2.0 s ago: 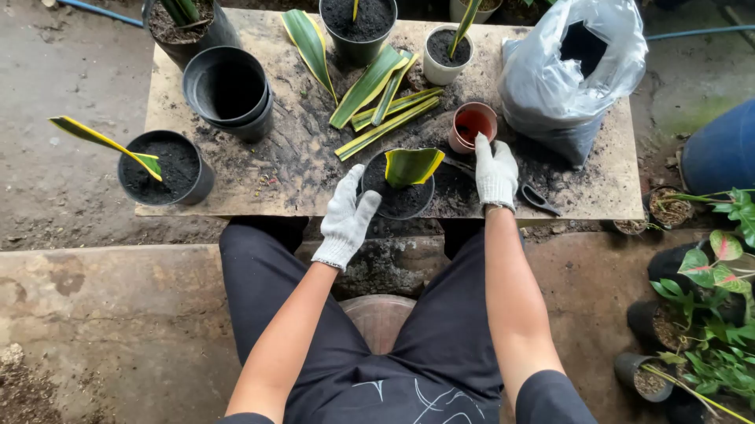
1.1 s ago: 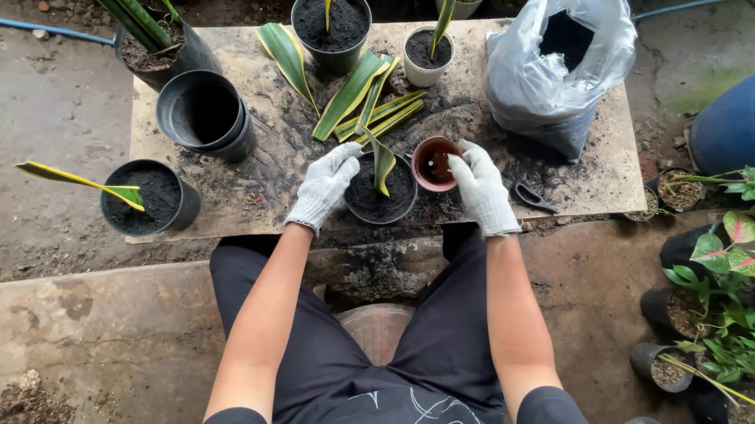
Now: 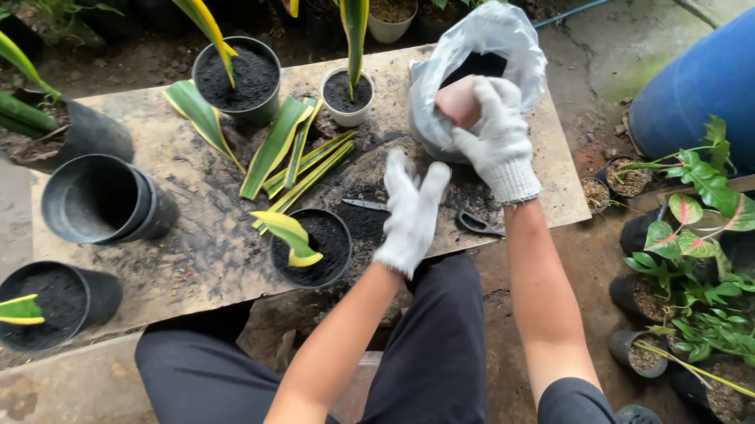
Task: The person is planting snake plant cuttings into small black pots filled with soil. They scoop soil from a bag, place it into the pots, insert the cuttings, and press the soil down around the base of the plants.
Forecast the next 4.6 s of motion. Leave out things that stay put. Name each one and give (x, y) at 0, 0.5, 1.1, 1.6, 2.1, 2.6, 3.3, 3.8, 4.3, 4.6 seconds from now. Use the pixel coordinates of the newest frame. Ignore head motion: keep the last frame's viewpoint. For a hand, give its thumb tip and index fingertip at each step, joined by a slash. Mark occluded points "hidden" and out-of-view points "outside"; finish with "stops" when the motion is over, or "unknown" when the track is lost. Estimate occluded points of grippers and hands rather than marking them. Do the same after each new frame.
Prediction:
small terracotta-colored plastic pot: (460, 101) (498, 67) (473, 79) (466, 80) (470, 83) (525, 82) (353, 228) (343, 231) stops
left hand: (437, 169)/(394, 156) (433, 100)/(438, 110) (395, 114)/(424, 74) (408, 112)/(397, 107) (403, 119)/(388, 118) (420, 139)/(400, 129) (278, 273)/(250, 257) (276, 244)/(268, 229) stops
right hand: (456, 127)/(476, 83) (487, 89)/(521, 38) (458, 89)/(479, 51) (449, 80)/(462, 67) (477, 67)/(483, 57) (556, 79)/(523, 61) (366, 231)/(391, 196) (345, 235)/(378, 198) (341, 240)/(376, 200) (340, 241)/(376, 201)

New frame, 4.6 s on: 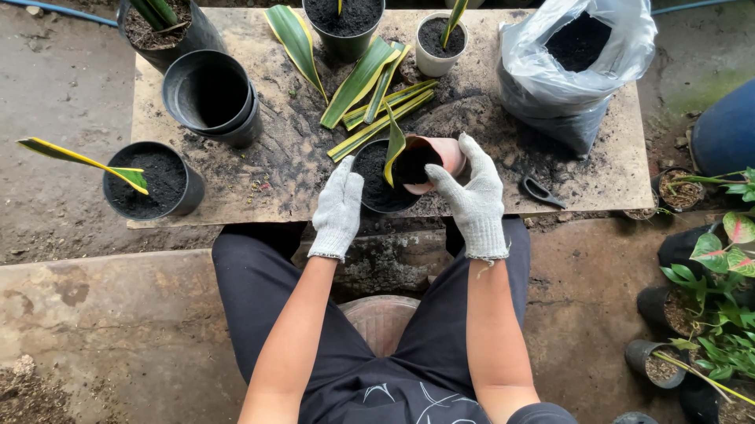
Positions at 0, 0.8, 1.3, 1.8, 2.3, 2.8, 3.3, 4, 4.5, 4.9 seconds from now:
small terracotta-colored plastic pot: (427, 163) (430, 163) (431, 168) (433, 152) (433, 149) (442, 157) (441, 167) (435, 161) stops
left hand: (357, 167)/(350, 153) (356, 168)/(350, 153) (357, 168)/(350, 153) (356, 168)/(349, 153) (356, 168)/(349, 154) (356, 170)/(349, 155) (356, 169)/(348, 154) (357, 168)/(349, 154) (355, 169)/(349, 163) (361, 172)/(353, 189)
right hand: (427, 168)/(464, 139) (435, 169)/(466, 140) (437, 172)/(469, 142) (433, 159)/(468, 130) (431, 154)/(468, 122) (444, 164)/(478, 130) (446, 175)/(477, 140) (428, 171)/(464, 135) (435, 174)/(468, 140) (438, 172)/(468, 138)

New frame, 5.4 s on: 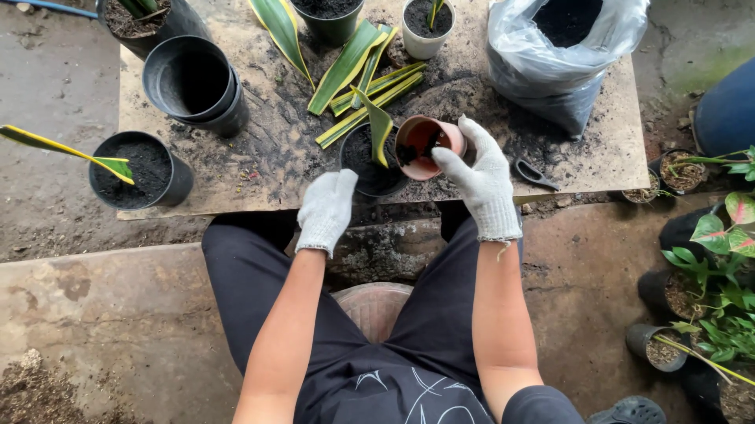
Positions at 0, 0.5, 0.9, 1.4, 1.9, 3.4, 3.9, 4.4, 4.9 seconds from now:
small terracotta-colored plastic pot: (428, 147) (442, 150) (446, 147) (446, 146) (449, 138) (508, 100) (569, 5) (556, 6) outside
black pot with snake plant cutting: (375, 160) (385, 155) (387, 157) (388, 156) (390, 155) (398, 155) stops
left hand: (354, 164)/(351, 182) (397, 184)/(392, 193) (349, 159)/(358, 181) (358, 158)/(354, 173) (368, 172)/(365, 189) (386, 177)/(371, 203) (403, 182)/(356, 123) (411, 192)/(386, 114) (404, 204)/(388, 121)
right hand: (431, 154)/(465, 119) (431, 154)/(471, 121) (432, 148)/(473, 117) (433, 148)/(475, 116) (440, 138)/(481, 108) (522, 101)/(530, 92) (549, 15)/outside (536, 19)/outside outside

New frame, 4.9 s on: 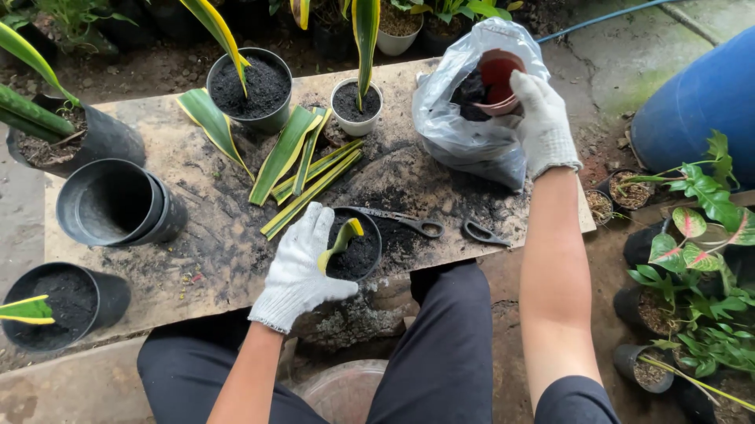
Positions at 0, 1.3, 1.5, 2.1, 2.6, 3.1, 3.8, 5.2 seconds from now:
small terracotta-colored plastic pot: (498, 82) (349, 228) (352, 227) (355, 227) (358, 229) (359, 224) (363, 234) (358, 226)
black pot with snake plant cutting: (344, 245) (314, 257) (314, 257) (312, 256) (312, 257) (314, 257) stops
left hand: (354, 291)/(326, 211) (322, 291)/(263, 238) (321, 296)/(264, 244) (319, 294)/(262, 241) (320, 296)/(265, 243) (323, 295)/(266, 242) (338, 283)/(271, 251) (322, 287)/(268, 243)
right hand: (513, 76)/(505, 78) (346, 232)/(371, 194) (347, 233)/(375, 194) (349, 237)/(378, 195) (347, 241)/(378, 196) (343, 239)/(375, 195) (347, 246)/(381, 199) (347, 237)/(378, 193)

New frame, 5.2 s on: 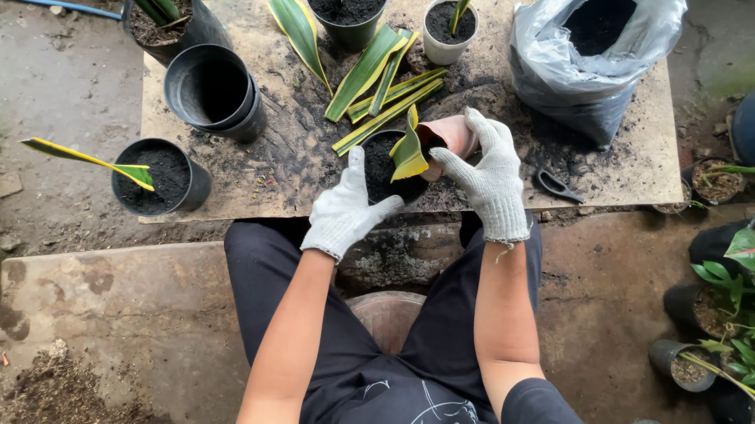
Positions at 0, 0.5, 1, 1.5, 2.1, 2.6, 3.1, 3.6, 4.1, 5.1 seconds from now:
small terracotta-colored plastic pot: (446, 143) (446, 141) (447, 135) (455, 150) (463, 155) (455, 162) (458, 160) (474, 135) (509, 139) (508, 139)
left hand: (397, 199)/(349, 151) (398, 201)/(357, 144) (389, 198)/(352, 147) (391, 197)/(350, 146) (404, 198)/(351, 159) (404, 198)/(352, 160) (405, 198)/(353, 160) (406, 200)/(352, 160) (400, 215)/(364, 165) (409, 202)/(387, 149)
right hand: (434, 150)/(471, 112) (433, 151)/(470, 111) (432, 145)/(469, 107) (438, 158)/(480, 117) (461, 156)/(493, 123) (432, 170)/(473, 134) (435, 167)/(478, 131) (486, 135)/(494, 124) (535, 134)/(525, 142) (396, 196)/(407, 164)

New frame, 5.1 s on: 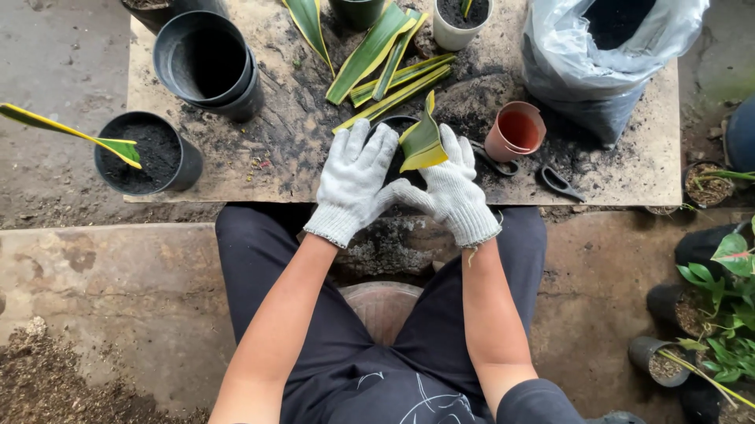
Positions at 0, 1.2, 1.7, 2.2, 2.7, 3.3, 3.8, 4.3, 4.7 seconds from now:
left hand: (412, 191)/(391, 134) (411, 180)/(396, 121) (408, 177)/(397, 127) (404, 181)/(393, 129) (394, 199)/(393, 150) (388, 197)/(391, 147) (390, 196)/(393, 150) (388, 196)/(395, 164) (399, 196)/(393, 165)
right hand: (398, 185)/(410, 152) (385, 178)/(418, 108) (389, 174)/(413, 114) (392, 174)/(413, 126) (377, 193)/(416, 145) (375, 197)/(412, 146) (375, 201)/(419, 150) (369, 211)/(408, 164) (370, 210)/(409, 164)

